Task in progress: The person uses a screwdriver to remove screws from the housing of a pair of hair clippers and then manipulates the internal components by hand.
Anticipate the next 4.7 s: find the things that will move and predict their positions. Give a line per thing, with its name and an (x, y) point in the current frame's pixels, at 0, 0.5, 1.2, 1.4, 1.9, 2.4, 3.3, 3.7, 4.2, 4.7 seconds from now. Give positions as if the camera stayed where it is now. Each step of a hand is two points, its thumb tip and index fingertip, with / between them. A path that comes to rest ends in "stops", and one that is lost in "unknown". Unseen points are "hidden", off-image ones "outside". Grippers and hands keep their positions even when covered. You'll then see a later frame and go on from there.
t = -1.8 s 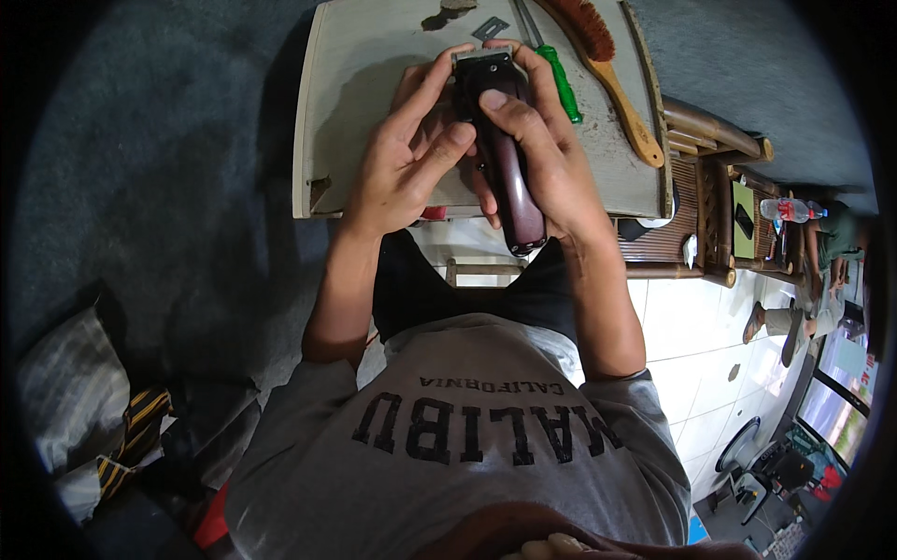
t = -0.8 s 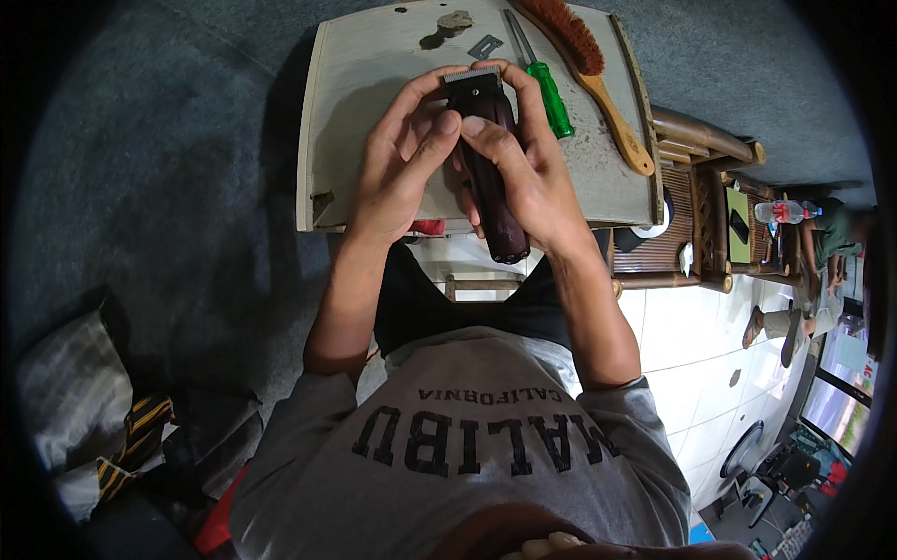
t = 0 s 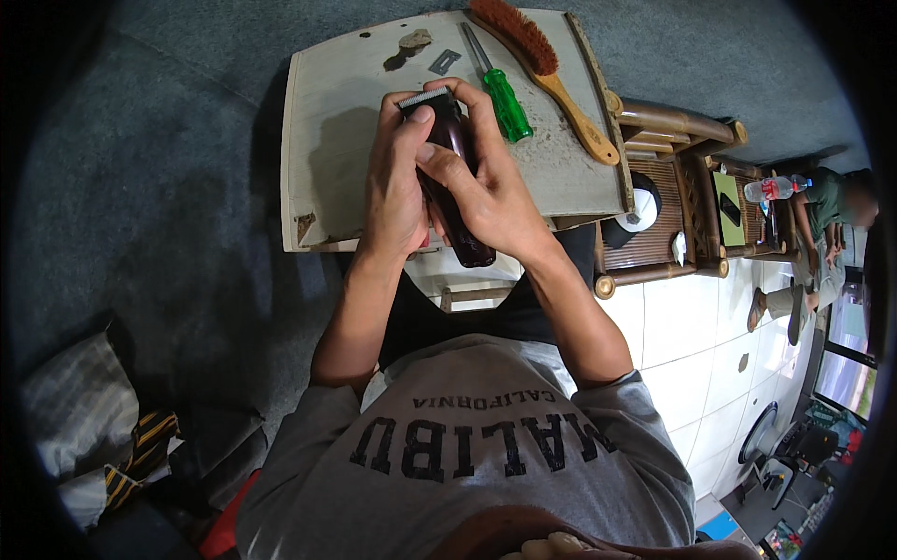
dark maroon hair clippers: (451, 175) (434, 171) (418, 191) (411, 199) (412, 199) (418, 187) stops
left hand: (415, 112)/(437, 102) (420, 104)/(419, 94) (416, 147)/(428, 120) (408, 148)/(440, 124) (409, 140)/(453, 137) (432, 135)/(441, 112) (437, 140)/(434, 108) (436, 141)/(435, 114) (426, 136)/(430, 111) (415, 136)/(428, 112)
right hand: (424, 155)/(437, 92) (429, 156)/(448, 73) (449, 130)/(433, 118) (453, 136)/(442, 123) (457, 134)/(447, 115) (460, 116)/(440, 103) (462, 118)/(449, 105) (462, 118)/(451, 105) (459, 117)/(448, 107) (458, 124)/(450, 110)

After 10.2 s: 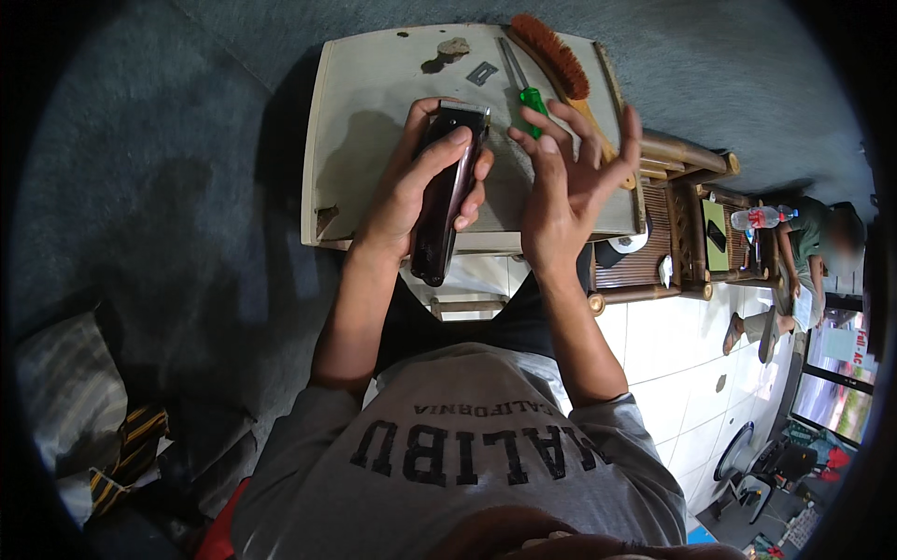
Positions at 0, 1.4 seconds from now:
right hand: (550, 141)/(631, 111) (554, 145)/(551, 124)

